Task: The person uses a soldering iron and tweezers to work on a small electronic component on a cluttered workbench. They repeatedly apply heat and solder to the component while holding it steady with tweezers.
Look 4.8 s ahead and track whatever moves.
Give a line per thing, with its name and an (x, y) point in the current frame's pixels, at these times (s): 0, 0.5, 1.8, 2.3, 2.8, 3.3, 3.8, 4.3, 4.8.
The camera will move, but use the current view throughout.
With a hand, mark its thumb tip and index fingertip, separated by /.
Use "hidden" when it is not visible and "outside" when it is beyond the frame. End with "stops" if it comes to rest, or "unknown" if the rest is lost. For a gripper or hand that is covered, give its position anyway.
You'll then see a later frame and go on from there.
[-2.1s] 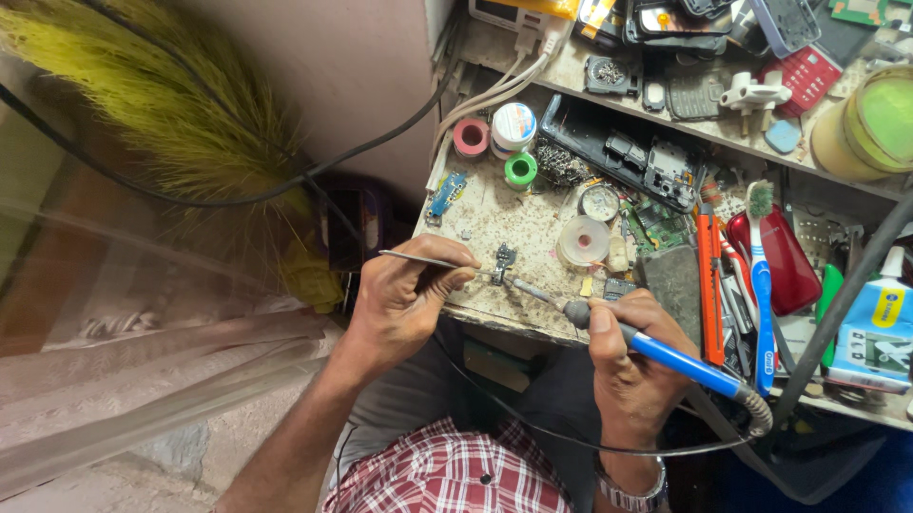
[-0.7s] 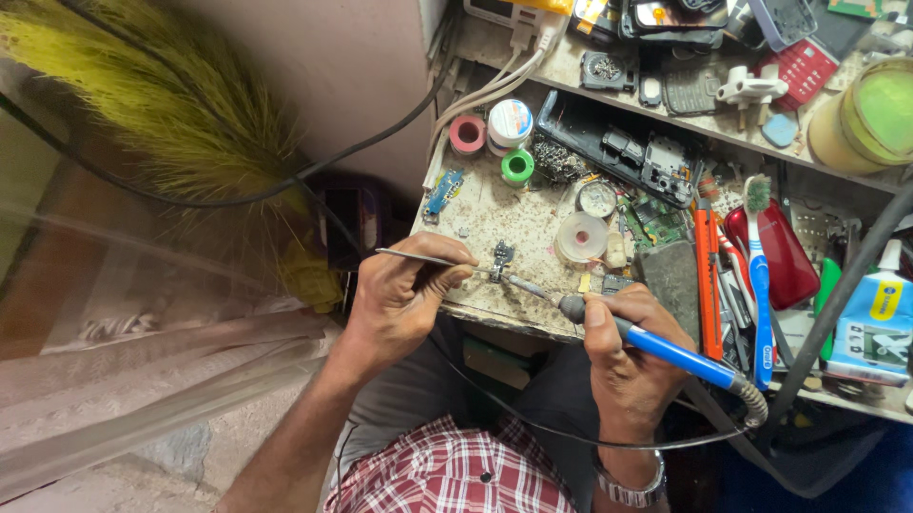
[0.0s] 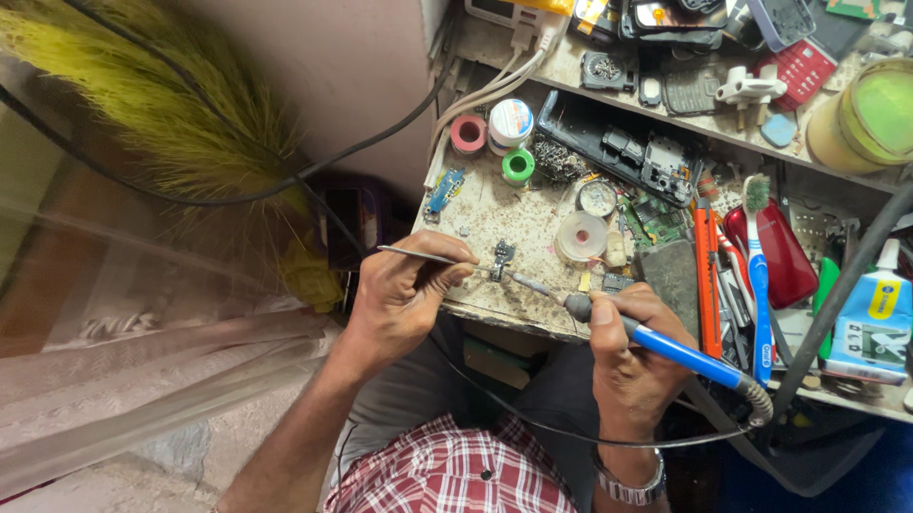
blue soldering iron: (632, 332) (624, 332) (625, 334) (634, 335) (605, 419) (679, 447) (784, 490) (852, 508) (844, 487)
metal tweezers: (431, 256) (432, 255) (433, 255) (434, 255) (427, 242) (516, 233) (527, 237) (507, 235) (507, 235)
left hand: (467, 266)/(464, 259) (467, 266)/(465, 258) (468, 265)/(466, 257) (468, 265)/(466, 257) (471, 252)/(468, 241) (492, 261)/(499, 235) (533, 279)/(502, 267) (530, 276)/(517, 250) (675, 390)/(681, 365)
right hand: (597, 298)/(601, 300) (589, 301)/(591, 300) (590, 302)/(595, 300) (601, 303)/(604, 299) (583, 405)/(597, 385) (650, 432)/(677, 411) (756, 467)/(796, 453) (813, 480)/(866, 469) (806, 466)/(849, 457)

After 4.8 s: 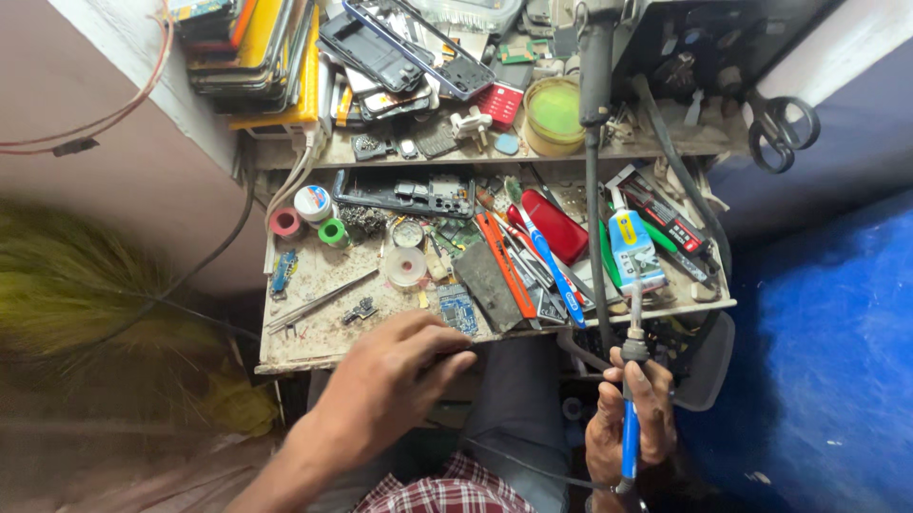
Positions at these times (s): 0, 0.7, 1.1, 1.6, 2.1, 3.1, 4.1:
blue soldering iron: (632, 388) (641, 387) (640, 383) (632, 371) (634, 384) (432, 410) (285, 374)
translucent white desoldering wick spool: (405, 266) (405, 266) (405, 266) (405, 266) (418, 265) (375, 445) hidden
left hand: (465, 365)/(461, 344) (448, 339)/(447, 322) (400, 304)/(394, 290) (372, 300)/(363, 284) (411, 291)/(405, 274) (368, 421)/(387, 416) (355, 423)/(376, 400)
right hand: (603, 384)/(627, 363) (614, 367)/(628, 361) (612, 365)/(624, 358) (606, 362)/(614, 358) (602, 367)/(617, 356) (408, 420)/(404, 405) (371, 439)/(378, 391)

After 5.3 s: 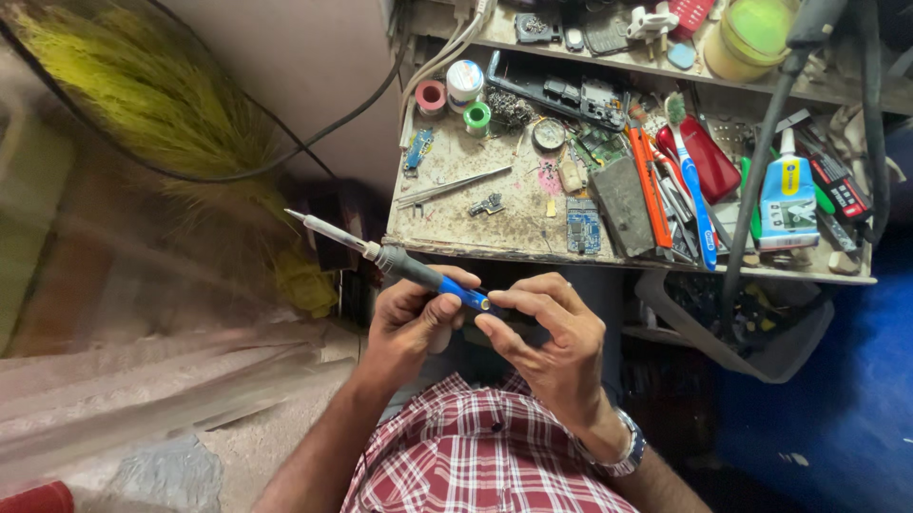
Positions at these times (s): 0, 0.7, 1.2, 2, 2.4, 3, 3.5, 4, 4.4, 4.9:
blue soldering iron: (397, 262) (387, 292) (491, 337) (580, 281) (541, 266) (550, 258) (546, 265) (588, 251) (653, 256) (566, 283)
left hand: (454, 300)/(469, 281) (448, 336)/(467, 309) (494, 372)/(509, 367) (492, 281)/(487, 273) (496, 290)/(487, 284) (498, 286)/(495, 271) (489, 287)/(488, 284) (490, 266)/(487, 254) (495, 163)/(484, 156) (464, 216)/(456, 211)
right hand: (479, 321)/(497, 294) (482, 356)/(495, 338) (526, 360)/(512, 345) (548, 282)/(560, 271) (495, 284)/(523, 266) (516, 282)/(539, 262) (503, 287)/(534, 267) (548, 276)/(577, 259) (641, 263)/(656, 227) (543, 272)/(564, 251)

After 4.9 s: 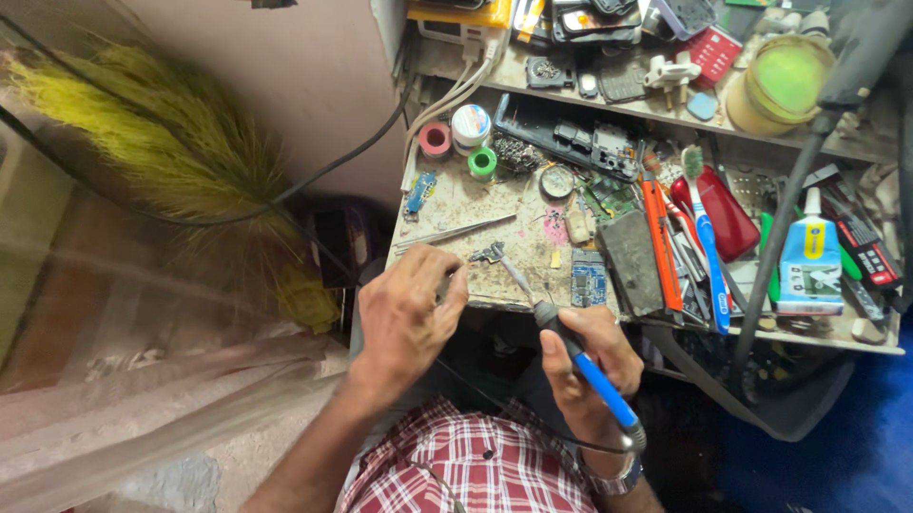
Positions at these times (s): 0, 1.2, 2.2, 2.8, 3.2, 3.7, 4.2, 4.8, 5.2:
blue soldering iron: (569, 346) (536, 351) (520, 364) (518, 366) (543, 364) (534, 364) (530, 362) (526, 367) (533, 363)
right hand: (545, 333)/(568, 312) (514, 336)/(523, 324) (499, 343)/(503, 329) (499, 347)/(500, 332) (523, 349)/(530, 337) (513, 347)/(521, 333) (512, 344)/(521, 331) (509, 348)/(517, 335) (515, 345)/(524, 330)

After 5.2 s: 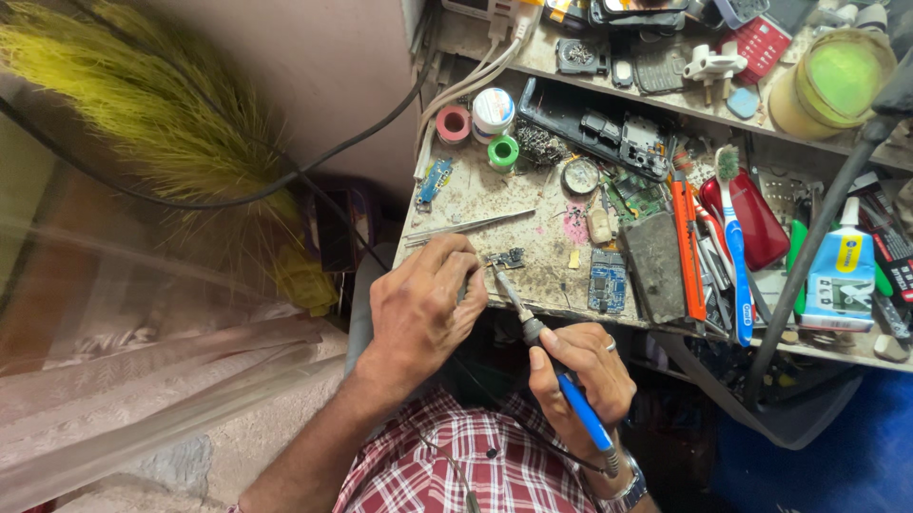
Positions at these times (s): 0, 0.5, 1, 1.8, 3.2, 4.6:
left hand: (482, 271)/(475, 269) (487, 283)/(482, 270) (489, 280)/(480, 270) (485, 281)/(473, 270) (486, 278)/(475, 270) (491, 275)/(499, 256)

